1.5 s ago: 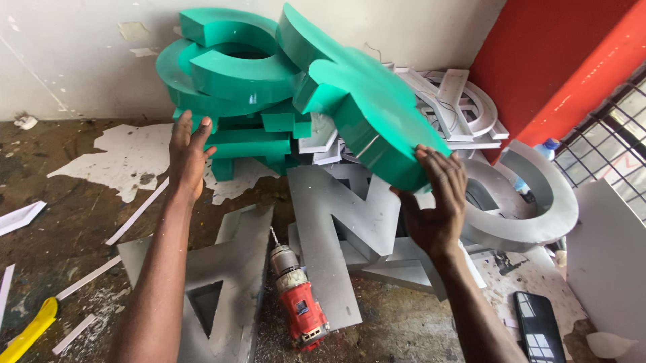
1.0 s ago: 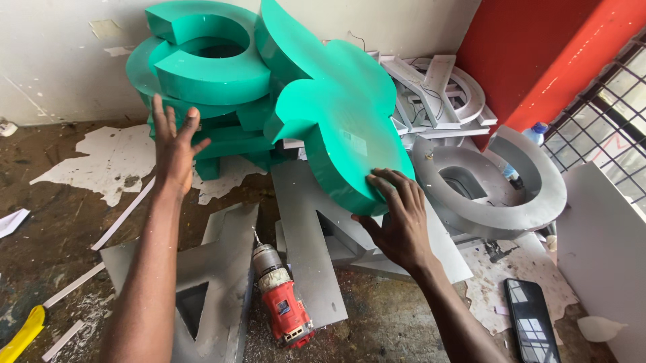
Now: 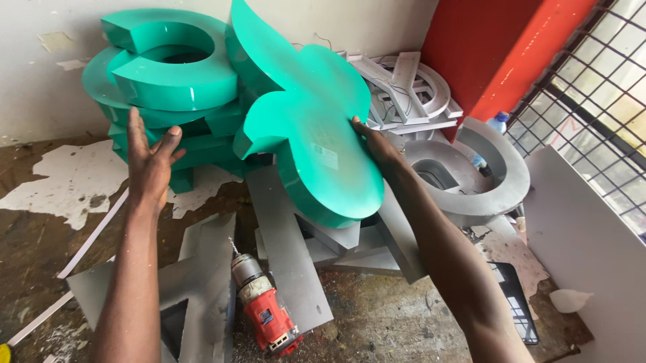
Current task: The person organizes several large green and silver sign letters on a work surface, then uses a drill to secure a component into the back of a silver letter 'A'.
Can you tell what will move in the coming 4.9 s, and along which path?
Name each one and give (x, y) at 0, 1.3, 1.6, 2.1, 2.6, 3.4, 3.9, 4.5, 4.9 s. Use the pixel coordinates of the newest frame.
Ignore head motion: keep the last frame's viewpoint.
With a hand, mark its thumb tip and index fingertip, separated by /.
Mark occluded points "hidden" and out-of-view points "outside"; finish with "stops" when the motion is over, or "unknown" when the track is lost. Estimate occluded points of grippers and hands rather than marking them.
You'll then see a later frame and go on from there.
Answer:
green leaf-shaped sign piece: (311, 116) (466, 174) (466, 180) (453, 182) stops
green letter C: (170, 55) (170, 55) (170, 55) (170, 55) (170, 55) (193, 50) (222, 32) (340, 114) (485, 133)
green letter O: (156, 89) (156, 89) (156, 89) (156, 89) (156, 89) (160, 77) (188, 70) (182, 84) (264, 91)
left hand: (180, 125)/(129, 107) (181, 131)/(142, 110) (179, 129)/(141, 109) (177, 133)/(139, 114) (182, 130)/(149, 119) (141, 96)/(169, 104) (176, 101)/(179, 106) (147, 119)/(148, 113) (217, 116)/(217, 110)
right hand: (346, 115)/(342, 132) (473, 204)/(472, 200) (466, 220)/(464, 222) (452, 224)/(457, 249) (225, 153)/(207, 117) (199, 123)/(165, 62) (234, 137)/(200, 61) (317, 233)/(303, 164) (407, 202)/(414, 145)

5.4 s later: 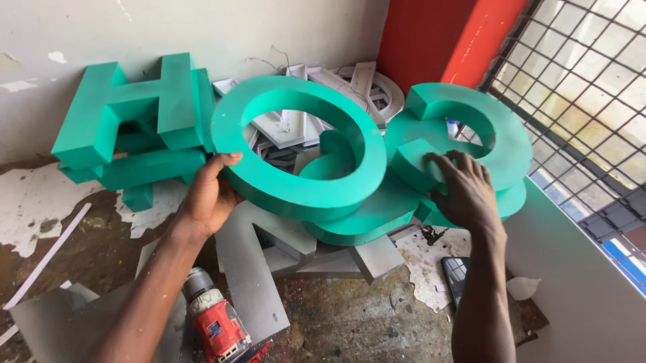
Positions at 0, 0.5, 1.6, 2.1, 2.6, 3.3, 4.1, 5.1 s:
green letter C: (462, 139) (470, 132) (423, 130) (429, 120) stops
green letter O: (300, 144) (331, 166) (407, 152) (413, 149) stops
green letter H: (131, 109) (131, 109) (131, 109) (131, 109) (131, 109) (114, 103) (214, 141) (277, 179)
left hand: (235, 152)/(239, 151) (270, 170)/(273, 174) (357, 149)/(351, 157) (347, 195)/(355, 153) (105, 148)/(89, 138) (68, 146)/(57, 146) (167, 164)/(163, 151) (231, 212)/(225, 182)
right hand: (428, 195)/(429, 156) (386, 192)/(383, 158) (403, 201)/(398, 163) (403, 190)/(397, 144) (258, 227)/(245, 198) (172, 120)/(189, 93) (292, 177)/(296, 140) (351, 231)/(354, 198)

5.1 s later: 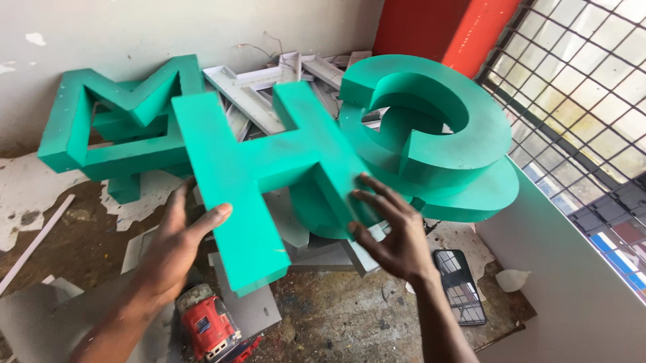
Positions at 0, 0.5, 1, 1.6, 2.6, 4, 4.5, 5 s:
green letter H: (273, 171) (285, 177) (285, 177) (292, 172) (294, 173) (291, 181) (294, 195) (294, 195)
green letter M: (126, 106) (126, 106) (126, 106) (115, 104) (143, 104) (293, 118) (284, 137) (295, 150)
left hand: (224, 207)/(217, 175) (234, 217)/(206, 192) (219, 215)/(207, 181) (78, 165)/(55, 166) (79, 140)/(85, 142) (226, 199)/(230, 188) (238, 225)/(229, 200) (238, 246)/(205, 210)
right hand: (349, 225)/(352, 191) (353, 221)/(350, 198) (297, 219)/(295, 182) (343, 194)/(343, 167) (338, 190)/(341, 163) (344, 191)/(346, 171) (353, 175)/(365, 156) (361, 177)/(370, 164)

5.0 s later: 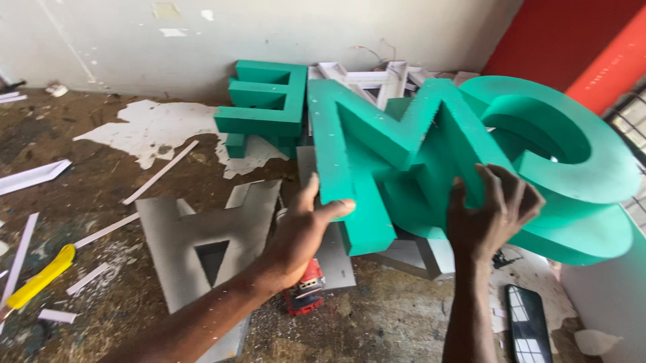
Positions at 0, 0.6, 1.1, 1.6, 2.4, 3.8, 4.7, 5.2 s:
green letter E: (264, 99) (264, 99) (260, 95) (243, 87) (408, 76) (500, 111) (580, 113) (506, 115)
left hand: (350, 203)/(316, 171) (264, 156)/(268, 141) (258, 114)/(250, 128) (220, 92)/(222, 94) (317, 63)/(326, 69) (455, 169)/(483, 112) (540, 164)/(549, 117) (296, 95)/(296, 81)
right hand: (462, 181)/(476, 170) (418, 197)/(453, 162) (430, 200)/(460, 171) (426, 194)/(451, 170) (425, 194)/(450, 171) (465, 179)/(479, 165) (458, 182)/(468, 174) (460, 180)/(468, 173)

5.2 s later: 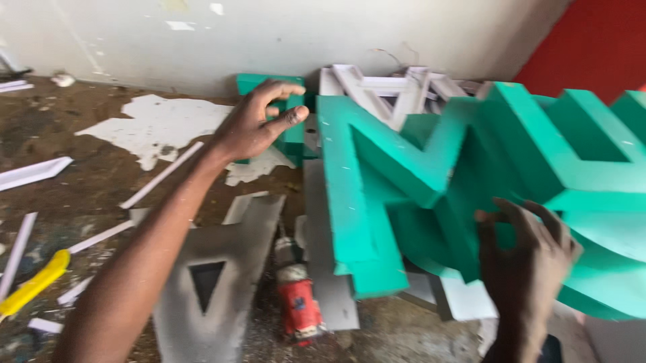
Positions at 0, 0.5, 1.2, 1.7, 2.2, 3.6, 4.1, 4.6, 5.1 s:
green letter H: (414, 212) (414, 212) (414, 212) (414, 212) (414, 212) (403, 224) (401, 225) (401, 209) (400, 215)
green letter L: (283, 91) (286, 97) (296, 104) (287, 133) (283, 149) (296, 137) (302, 142) (312, 125) (314, 146)
left hand: (303, 111)/(306, 93) (316, 131)/(286, 110) (279, 173)/(278, 141) (282, 202)/(277, 165) (291, 205)/(277, 165) (316, 181)/(301, 158) (330, 201)/(331, 182) (247, 113)/(244, 126) (279, 133)/(272, 131)
right hand: (483, 216)/(492, 209) (481, 214)/(495, 212) (467, 208)/(479, 202) (471, 209)/(482, 200) (462, 218)/(479, 204) (336, 283)/(373, 254) stops

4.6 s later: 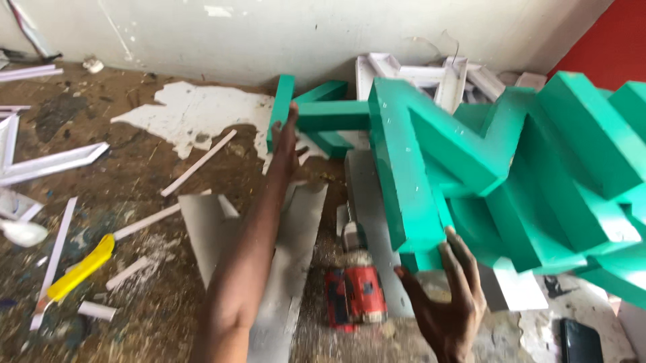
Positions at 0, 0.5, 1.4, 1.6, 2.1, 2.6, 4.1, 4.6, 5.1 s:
green letter L: (353, 118) (357, 139) (361, 166) (357, 164) (360, 159) (356, 154) (351, 153) stops
green letter K: (305, 109) (305, 109) (305, 109) (305, 109) (305, 109) (305, 109) (300, 112) (295, 112) (304, 44)
left hand: (290, 105)/(279, 119) (322, 126)/(309, 124) (323, 153)/(321, 150) (324, 154)/(322, 151) (327, 145)/(320, 138) (324, 144)/(322, 137) (279, 115)/(279, 121) (278, 132)/(254, 116) (256, 83)/(241, 93)
right hand: (397, 268)/(440, 243) (399, 272)/(437, 243) (405, 278)/(461, 239) (409, 282)/(460, 240) (408, 280)/(446, 253) (408, 303)/(445, 262) (445, 223)/(415, 185) (461, 191)/(431, 165) (524, 225)/(540, 185)

